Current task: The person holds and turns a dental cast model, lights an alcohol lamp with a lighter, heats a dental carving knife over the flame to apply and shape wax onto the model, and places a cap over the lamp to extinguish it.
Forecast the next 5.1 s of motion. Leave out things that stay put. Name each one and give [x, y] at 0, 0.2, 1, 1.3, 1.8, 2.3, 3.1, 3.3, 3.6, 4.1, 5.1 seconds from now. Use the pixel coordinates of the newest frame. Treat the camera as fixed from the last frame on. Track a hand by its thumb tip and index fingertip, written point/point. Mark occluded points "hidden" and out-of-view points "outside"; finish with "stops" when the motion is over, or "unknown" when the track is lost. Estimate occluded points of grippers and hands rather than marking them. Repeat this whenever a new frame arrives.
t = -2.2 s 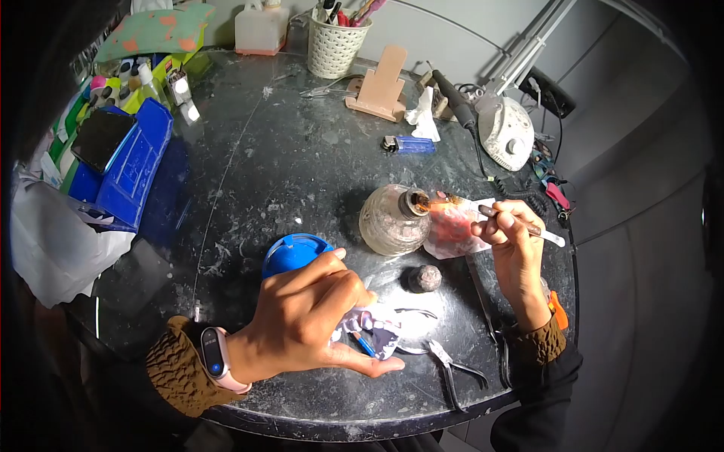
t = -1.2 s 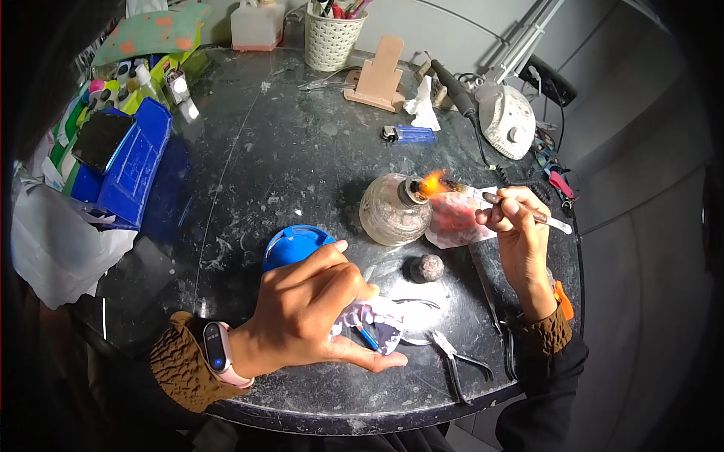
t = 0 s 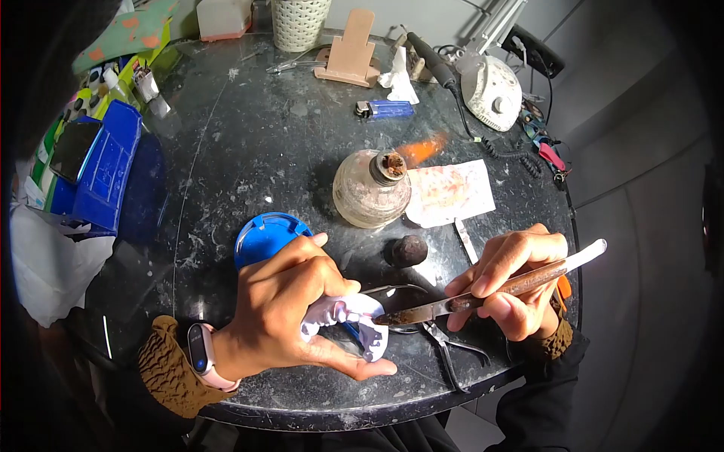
pale blue dental cast model: [355, 313] [355, 313] [352, 314] [352, 314] [352, 314] [351, 313] [348, 312] [347, 311] [342, 312] [331, 323] [170, 256]
wooden-handled wax carving knife: [498, 289] [498, 288] [503, 289] [505, 288] [505, 286] [507, 283] [517, 276] [535, 196] [514, 200] [520, 205] [479, 239]
left hand: [382, 368]/[342, 297] [383, 367]/[343, 298] [380, 370]/[339, 295] [380, 370]/[339, 295] [379, 370]/[338, 296] [378, 371]/[337, 294] [377, 369]/[333, 293] [376, 363]/[335, 292] [373, 353]/[332, 290] [363, 354]/[323, 292] [230, 288]/[160, 257]
right hand: [485, 309]/[480, 287] [486, 307]/[481, 285] [497, 294]/[488, 282] [499, 293]/[491, 284] [496, 289]/[487, 281] [493, 294]/[487, 282] [510, 272]/[503, 274] [558, 183]/[538, 190] [504, 200]/[500, 190] [508, 204]/[510, 200] [466, 224]/[479, 225]

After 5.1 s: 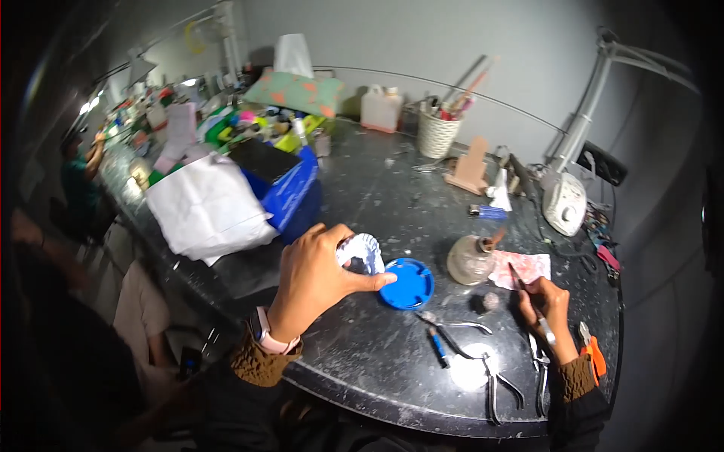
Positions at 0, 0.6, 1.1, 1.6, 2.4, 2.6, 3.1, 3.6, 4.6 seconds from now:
pale blue dental cast model: [362, 251] [263, 295] [260, 298] [271, 307] [271, 301] [281, 306] [294, 318] [301, 312] [297, 311]
wooden-handled wax carving knife: [533, 304] [535, 298] [535, 299] [537, 301] [560, 305] [563, 302] [561, 293] [538, 276] [549, 287]
left hand: [391, 278]/[353, 250] [274, 321]/[241, 265] [277, 315]/[230, 280] [293, 327]/[256, 292] [298, 325]/[241, 279] [308, 333]/[254, 282] [314, 344]/[270, 290] [318, 341]/[274, 292] [317, 338]/[276, 308]
right hand: [525, 293]/[534, 294] [528, 289]/[538, 293] [528, 289]/[538, 293] [529, 291]/[539, 292] [547, 281]/[556, 278] [556, 280]/[559, 281] [554, 277]/[553, 275] [527, 270]/[531, 262] [545, 280]/[551, 287]

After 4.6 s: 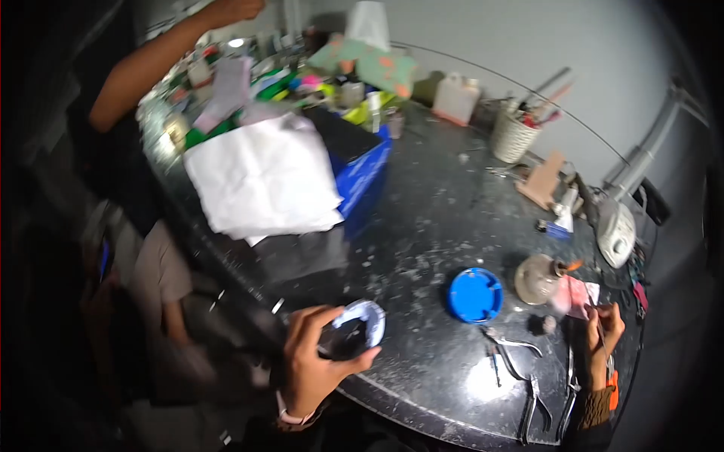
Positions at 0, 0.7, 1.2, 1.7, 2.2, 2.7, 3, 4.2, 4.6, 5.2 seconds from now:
pale blue dental cast model: [364, 318] [362, 319] [360, 319] [361, 319] [360, 319] [360, 318] [360, 318] [205, 292] [211, 248] [216, 242]
left hand: [382, 349]/[341, 313] [369, 345]/[344, 310] [370, 345]/[339, 322] [370, 348]/[340, 324] [370, 346]/[340, 322] [371, 345]/[338, 322] [372, 345]/[336, 320] [227, 307]/[180, 289] [227, 261]/[192, 240] [229, 260]/[205, 240]

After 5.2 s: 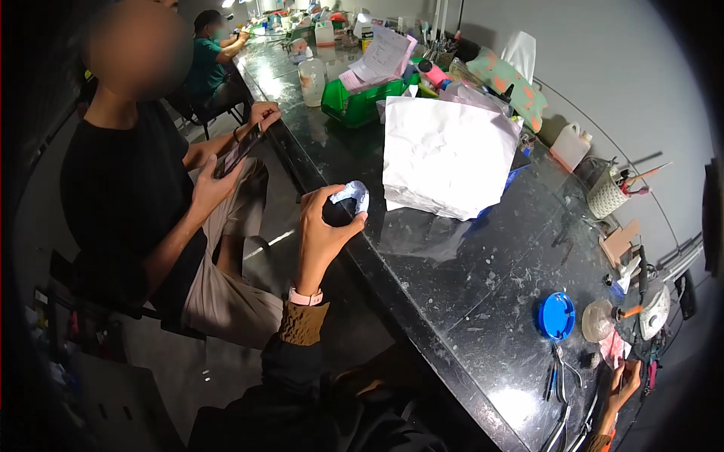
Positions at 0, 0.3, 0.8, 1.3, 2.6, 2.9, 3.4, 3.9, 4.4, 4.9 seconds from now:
wooden-handled wax carving knife: [622, 373] [624, 374] [627, 375] [619, 364] [617, 366] [615, 355] stops
glass alcohol lamp: [600, 321] [600, 321] [600, 321] [600, 321] [602, 299] [600, 274] [593, 255] [592, 258] stops
small dark lamp cap: [594, 359] [594, 359] [594, 359] [594, 359] [594, 359] [594, 359] [594, 359] [613, 345] [622, 255] [613, 250]
left hand: [361, 216]/[345, 189] [359, 214]/[342, 190] [348, 202]/[333, 172] [531, 374]/[529, 345] [600, 319]/[623, 253] [601, 295]/[612, 232] [598, 276]/[597, 211] [594, 278]/[592, 214] [592, 283]/[594, 220] [582, 281]/[587, 211]
right hand: [626, 363]/[625, 365] [627, 363]/[624, 372] [630, 362]/[637, 361] [623, 354]/[630, 353] [621, 359]/[628, 356] [620, 354]/[625, 348] [620, 354]/[622, 347] [612, 351]/[621, 342] [624, 265]/[630, 256] [619, 261]/[626, 247]

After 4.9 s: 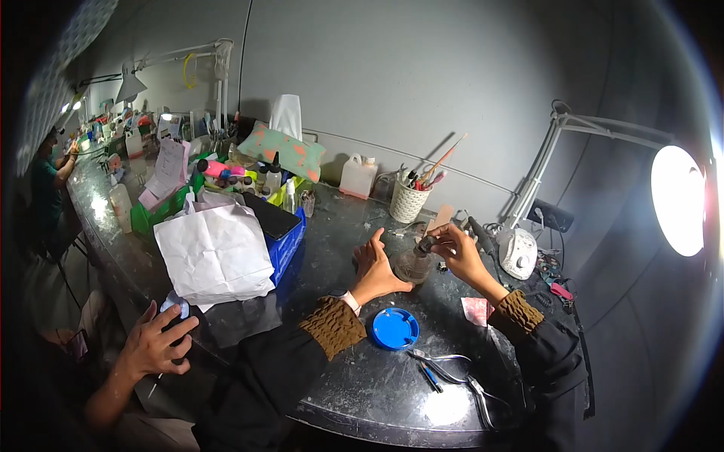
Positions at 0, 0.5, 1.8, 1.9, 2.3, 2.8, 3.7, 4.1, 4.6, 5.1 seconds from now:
glass alcohol lamp: [412, 266] [413, 264] [395, 242] stops
small dark lamp cap: [427, 243] [422, 246] [403, 222] stops
orange-handled wire cutters: [565, 360] [565, 360] [565, 360] [565, 360] [565, 360] [565, 360] [565, 360] [558, 358] [514, 184] [441, 173]
left hand: [409, 285]/[379, 228] [416, 283]/[387, 231] [439, 265]/[446, 237] [475, 300]/[484, 300] [364, 438]/[370, 433] [175, 333]/[180, 331] outside [329, 418]/[328, 404] [189, 356]/[179, 336] [177, 321]/[176, 323]
right hand: [435, 250]/[435, 235] [430, 247]/[425, 235] [484, 227]/[484, 224] [465, 224]/[464, 223] [412, 232]/[410, 226] [414, 222]/[413, 218] [494, 364]/[495, 349] [557, 377]/[562, 350] [509, 179]/[509, 178] [437, 165]/[433, 166]

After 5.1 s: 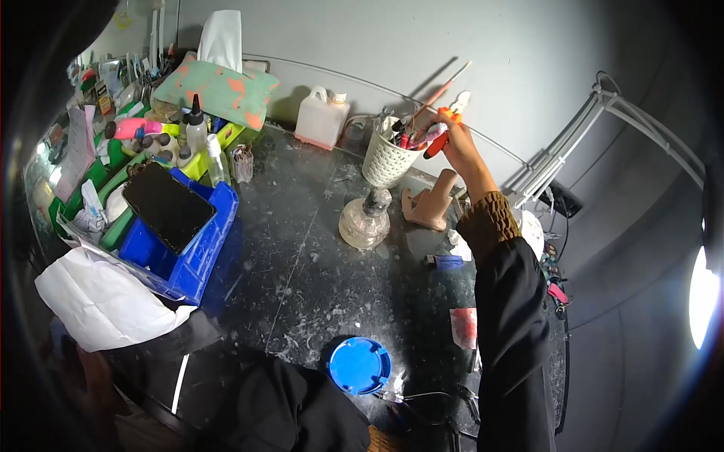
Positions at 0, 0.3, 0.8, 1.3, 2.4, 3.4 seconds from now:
orange-handled wire cutters: [443, 128] [433, 135] [423, 128] stops
left hand: [105, 365]/[106, 365] [99, 362]/[100, 361] [84, 366]/[86, 366] [101, 378]/[102, 385] [100, 367]/[122, 391] [115, 370]/[123, 387]
right hand: [437, 114]/[431, 114] [426, 135]/[423, 137] [425, 140]/[418, 136] [445, 127]/[440, 121] [167, 411]/[123, 372] [152, 415]/[107, 385]

